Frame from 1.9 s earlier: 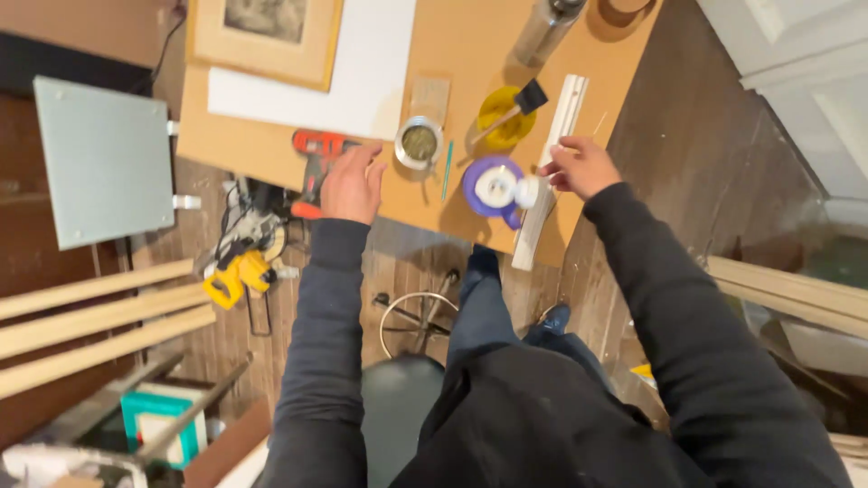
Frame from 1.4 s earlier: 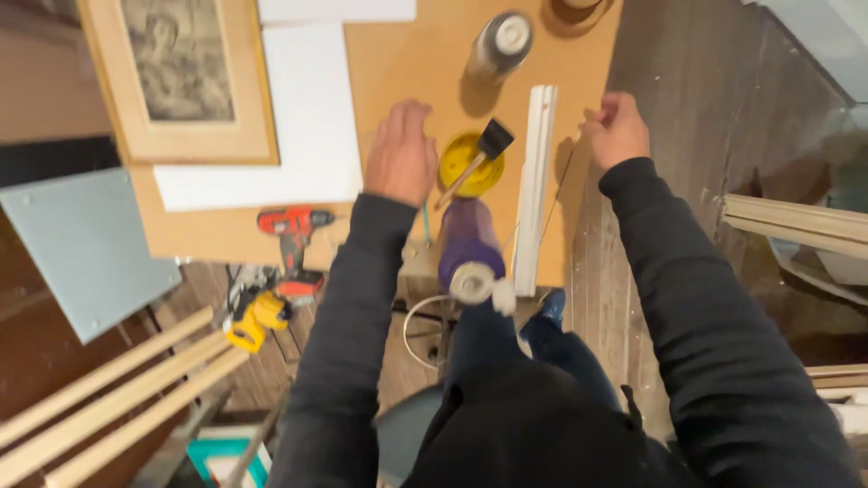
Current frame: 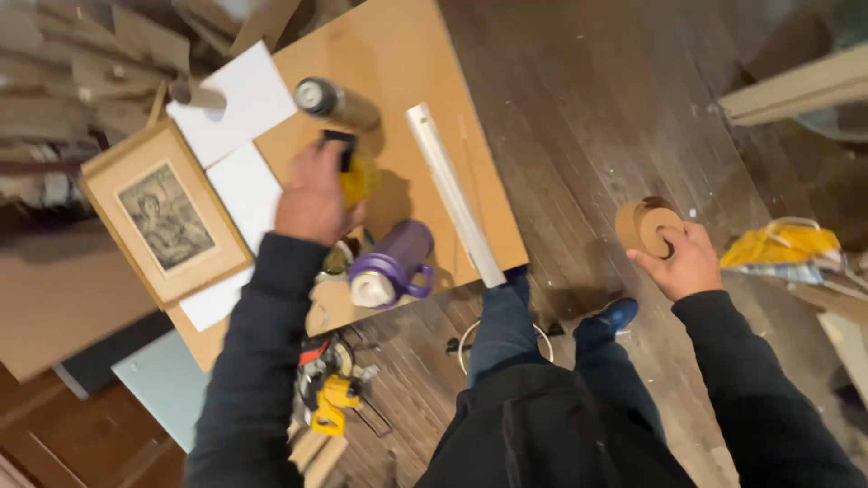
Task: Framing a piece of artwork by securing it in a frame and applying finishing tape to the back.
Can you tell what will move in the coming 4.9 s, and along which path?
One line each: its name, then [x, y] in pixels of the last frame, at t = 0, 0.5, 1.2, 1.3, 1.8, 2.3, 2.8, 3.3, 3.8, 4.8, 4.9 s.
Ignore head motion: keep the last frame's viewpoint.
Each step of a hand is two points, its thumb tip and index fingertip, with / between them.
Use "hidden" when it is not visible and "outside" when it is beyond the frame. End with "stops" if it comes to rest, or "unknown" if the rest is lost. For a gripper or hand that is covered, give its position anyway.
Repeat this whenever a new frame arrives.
yellow plastic cup: [355, 179] [779, 305] outside outside outside outside outside outside stops
black foam brush with wooden handle: [338, 150] [801, 273] outside outside outside hidden hidden hidden hidden hidden hidden
roll of brown paper tape: [648, 228] [843, 430] outside outside outside outside outside outside outside stops
left hand: [362, 206]/[341, 145] [633, 271]/[700, 207] outside outside outside outside outside outside outside outside outside
right hand: [631, 253]/[661, 231] [755, 420]/[791, 411] outside outside outside outside outside outside outside outside outside

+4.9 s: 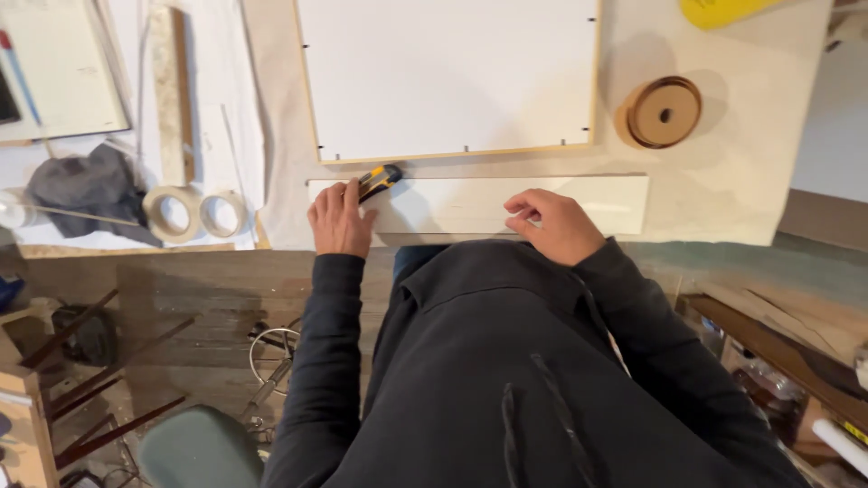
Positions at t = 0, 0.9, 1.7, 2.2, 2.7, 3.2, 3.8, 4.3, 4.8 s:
roll of brown paper tape: [659, 113] [659, 113] [641, 96] [399, 142] [386, 153] [381, 157] [376, 160] [553, 140] [656, 124]
yellow and black utility knife: [376, 182] [768, 150] [748, 169] stops
left hand: [367, 210]/[354, 182] [445, 181]/[424, 207] [425, 213]/[394, 163] [364, 165]/[354, 128] [351, 177]/[341, 148] [331, 173]/[324, 154] [326, 170]/[322, 153] [330, 164]/[328, 149] [327, 161]/[327, 144]
right hand: [510, 222]/[510, 207] [740, 176]/[782, 160] [634, 120]/[648, 93] [413, 158]/[420, 119] [400, 165]/[407, 128] [395, 171]/[402, 133] [396, 173]/[405, 134] [564, 153]/[587, 123] [650, 145]/[678, 112]

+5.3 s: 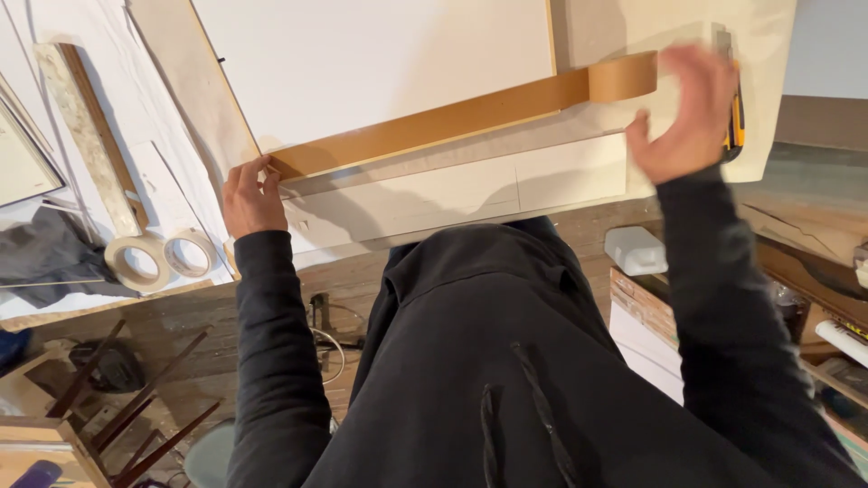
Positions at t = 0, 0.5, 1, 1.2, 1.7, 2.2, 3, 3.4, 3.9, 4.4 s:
yellow and black utility knife: [732, 108] [732, 108] [732, 108] [732, 108] [648, 158] [541, 116] [537, 112] [533, 112] [534, 113] [577, 152]
left hand: [272, 177]/[267, 159] [312, 140]/[309, 131] [524, 96]/[539, 74] [513, 95]/[525, 76] [521, 87]/[530, 76] [516, 88]/[532, 77] [512, 85]/[524, 80] [510, 83]/[525, 80] [516, 82]/[524, 77] [522, 78]/[531, 76]
right hand: [626, 119]/[648, 64] [494, 183]/[503, 124] [507, 173]/[512, 135] [668, 134]/[695, 105] [626, 184]/[651, 169] [537, 159]/[556, 116] [534, 159]/[552, 116] [531, 157]/[550, 115] [532, 159]/[550, 116] [572, 182]/[598, 143]

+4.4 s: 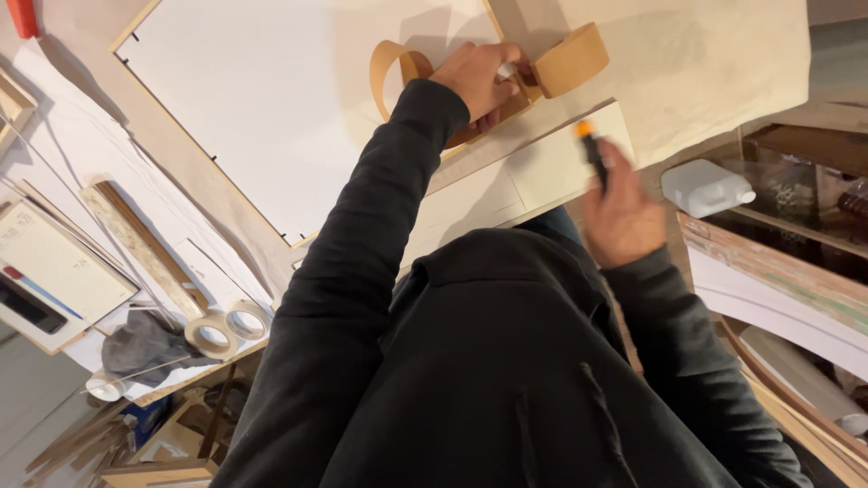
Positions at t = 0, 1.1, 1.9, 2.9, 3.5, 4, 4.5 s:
yellow and black utility knife: [591, 149] [713, 58] [713, 58] [713, 58] [713, 58] hidden hidden
strip of brown paper tape: [393, 68] [390, 129] [792, 28] [722, 135] [615, 181] [516, 219] [409, 257]
left hand: [517, 79]/[527, 72] [514, 111]/[500, 111] [586, 121]/[590, 97] [620, 218]/[613, 212] [552, 200]/[551, 186] [448, 275]/[443, 271] [367, 285]/[367, 287]
right hand: [595, 178]/[615, 131] [556, 93]/[565, 40] outside [864, 47]/[863, 42] [606, 192]/[613, 136] [468, 263]/[465, 254] [425, 273]/[427, 273]

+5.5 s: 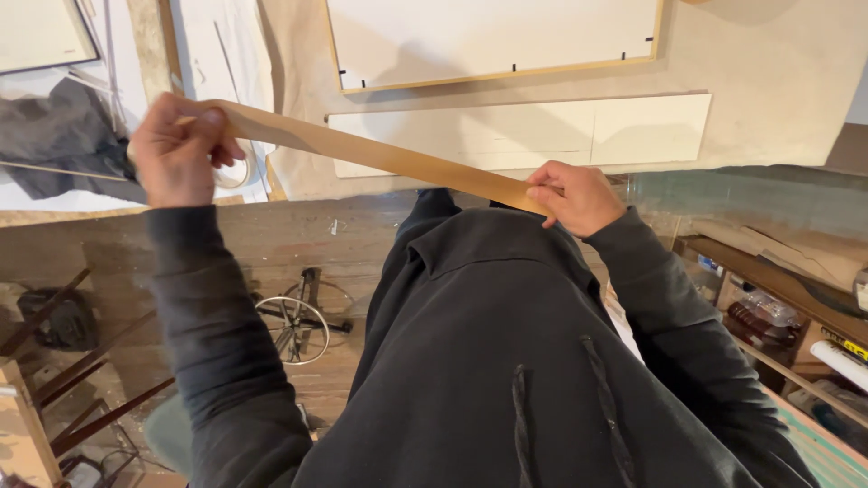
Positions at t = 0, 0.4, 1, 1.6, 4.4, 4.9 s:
strip of brown paper tape: [380, 156] [453, 183] [525, 135] [524, 133] [544, 133] [544, 133]
left hand: [208, 109]/[211, 123] [318, 168]/[321, 165] [389, 147]/[392, 145] [391, 147]/[384, 146] [385, 157]/[384, 137] [384, 160]/[383, 140]
right hand: [533, 190]/[531, 186] [586, 192]/[586, 185] [666, 137]/[665, 128] [655, 121]/[680, 118] unknown

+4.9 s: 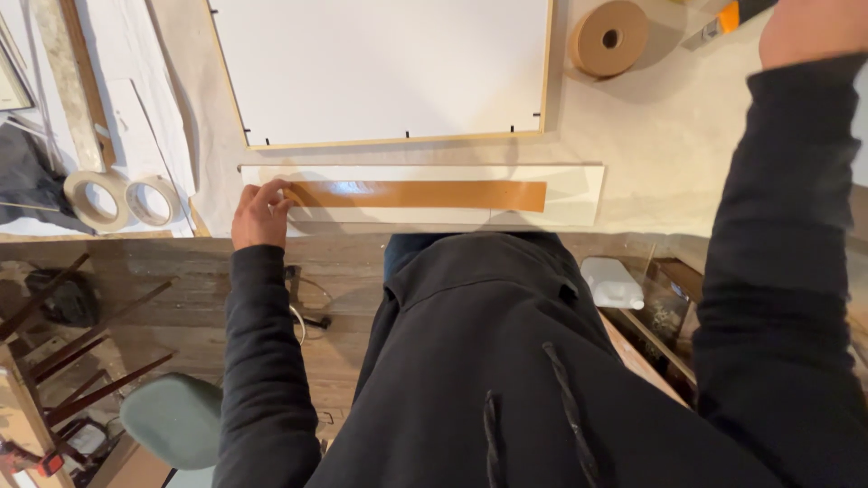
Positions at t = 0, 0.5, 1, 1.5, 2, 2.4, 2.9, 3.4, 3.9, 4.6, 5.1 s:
black foam brush with wooden handle: hidden hidden [345, 203] [406, 209] [552, 203] [591, 203] [601, 197] [314, 195] [481, 192] [604, 186] hidden
left hand: [287, 205]/[284, 186] [288, 198]/[283, 180] [298, 201]/[292, 181] [299, 202]/[295, 182] [301, 206]/[297, 187] [301, 209]/[296, 189] [294, 207]/[289, 187] [297, 205]/[292, 184] [299, 208]/[295, 187] [308, 207]/[304, 186] [310, 203]/[309, 187]

